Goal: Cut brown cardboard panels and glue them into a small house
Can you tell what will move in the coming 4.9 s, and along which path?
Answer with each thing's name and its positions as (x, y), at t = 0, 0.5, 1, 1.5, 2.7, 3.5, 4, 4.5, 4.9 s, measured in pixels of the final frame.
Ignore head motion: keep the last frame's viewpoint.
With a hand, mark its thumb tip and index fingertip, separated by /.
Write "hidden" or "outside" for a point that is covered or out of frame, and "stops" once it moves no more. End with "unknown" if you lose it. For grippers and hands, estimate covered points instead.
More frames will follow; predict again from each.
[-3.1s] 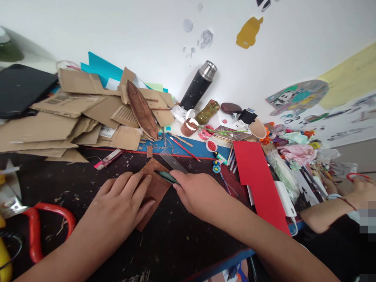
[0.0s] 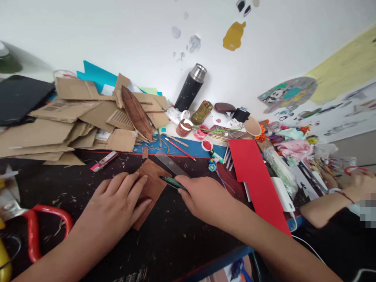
brown cardboard panel: (146, 193) (146, 193) (147, 194) (147, 192) (134, 183) (134, 181) stops
green utility knife: (175, 183) (174, 183) (171, 183) (184, 178) (189, 180) (182, 182) (179, 180) (180, 180) (185, 178)
clear plastic ruler: (172, 166) (172, 166) (172, 166) (172, 166) (175, 175) (171, 185) (169, 184) (170, 184) (172, 180)
left hand: (148, 196)/(145, 177) (148, 196)/(146, 178) (147, 197)/(146, 178) (156, 208)/(148, 178) (135, 200)/(145, 174) (150, 201)/(156, 189) (150, 199)/(152, 181) (145, 201)/(147, 183) (148, 202)/(154, 189)
right hand: (181, 190)/(179, 186) (180, 191)/(179, 188) (180, 190)/(178, 187) (185, 186)/(184, 180) (193, 189)/(190, 179) (184, 189)/(181, 183) (179, 188)/(179, 181) (180, 188)/(180, 182) (185, 184)/(184, 178)

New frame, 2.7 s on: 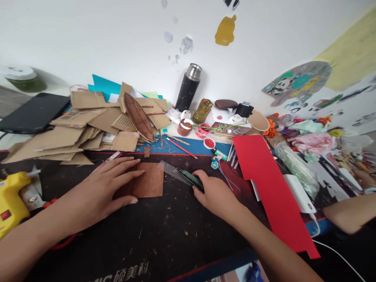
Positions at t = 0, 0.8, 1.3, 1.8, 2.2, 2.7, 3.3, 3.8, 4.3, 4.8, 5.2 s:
brown cardboard panel: (136, 180) (136, 178) (136, 177) (135, 177) (134, 177) (134, 178) (129, 184) (127, 184) stops
green utility knife: (192, 179) (184, 180) (181, 178) (182, 178) (187, 177) (177, 179) (173, 178) stops
clear plastic ruler: (178, 174) (175, 183) (173, 181) (173, 180) (176, 178) (177, 176) (175, 177) stops
left hand: (137, 197)/(147, 172) (150, 197)/(158, 186) (151, 195)/(154, 179) (146, 197)/(148, 180) (150, 199)/(156, 187) (147, 202)/(155, 191) (151, 206)/(150, 198) (144, 207)/(155, 194) stops
right hand: (196, 188)/(193, 178) (186, 188)/(183, 181) (181, 186)/(181, 180) (182, 186)/(183, 180) (187, 182)/(186, 177) (177, 187)/(177, 180) (175, 186)/(173, 177) stops

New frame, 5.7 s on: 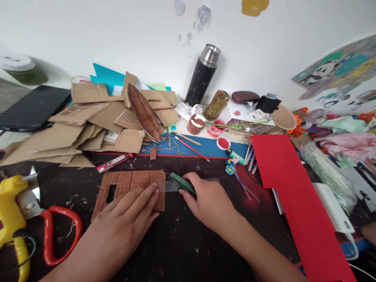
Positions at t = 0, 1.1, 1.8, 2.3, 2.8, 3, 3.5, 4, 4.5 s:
left hand: (145, 216)/(158, 202) (147, 215)/(159, 201) (150, 214)/(163, 195) (153, 212)/(165, 195) stops

